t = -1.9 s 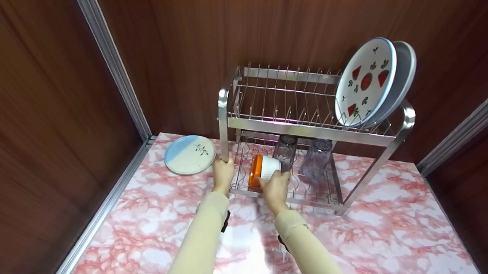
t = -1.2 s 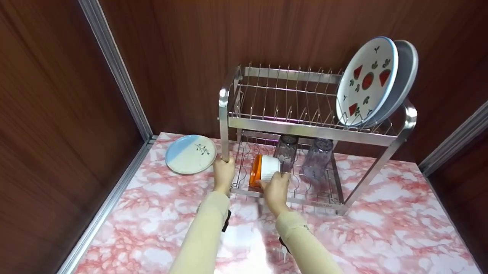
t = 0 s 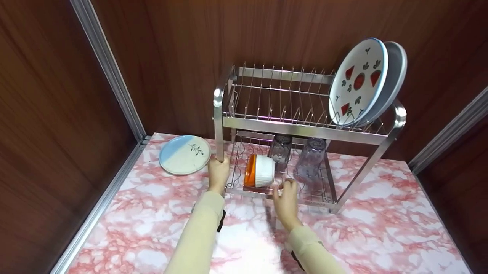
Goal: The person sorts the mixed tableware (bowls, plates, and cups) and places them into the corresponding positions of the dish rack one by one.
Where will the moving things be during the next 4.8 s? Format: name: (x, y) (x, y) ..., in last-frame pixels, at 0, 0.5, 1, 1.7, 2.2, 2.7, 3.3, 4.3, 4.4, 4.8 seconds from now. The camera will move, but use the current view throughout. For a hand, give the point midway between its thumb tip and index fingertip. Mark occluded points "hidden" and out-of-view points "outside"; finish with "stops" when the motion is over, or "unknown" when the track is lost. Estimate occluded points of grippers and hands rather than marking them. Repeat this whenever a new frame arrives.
left hand: (230, 156) (230, 156) (231, 156) (231, 160) (192, 170) (185, 175) (188, 170) (180, 172) unknown
right hand: (281, 184) (346, 171) (366, 155) (360, 165) stops

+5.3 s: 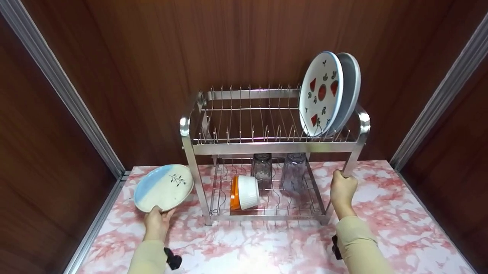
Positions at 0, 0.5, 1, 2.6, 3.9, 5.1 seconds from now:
blue and cream plate with leaf sprig: (164, 188) (155, 203) (154, 223) (187, 242) (272, 211) (298, 168)
left hand: (161, 204) (152, 223) (147, 246) (175, 267) (233, 218) (209, 184)
right hand: (341, 175) (342, 175) (342, 174) (294, 219) (298, 224) (328, 183)

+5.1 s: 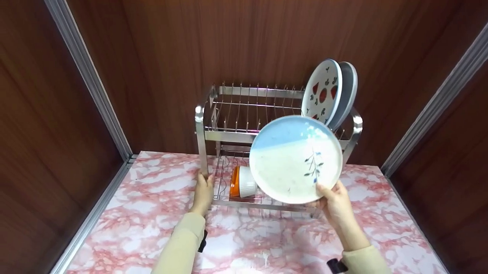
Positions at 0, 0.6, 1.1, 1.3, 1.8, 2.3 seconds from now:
blue and cream plate with leaf sprig: (296, 159) (302, 119) (303, 95) (305, 91) (316, 83) hidden
right hand: (321, 175) (328, 132) (329, 105) (331, 99) (339, 87) unknown

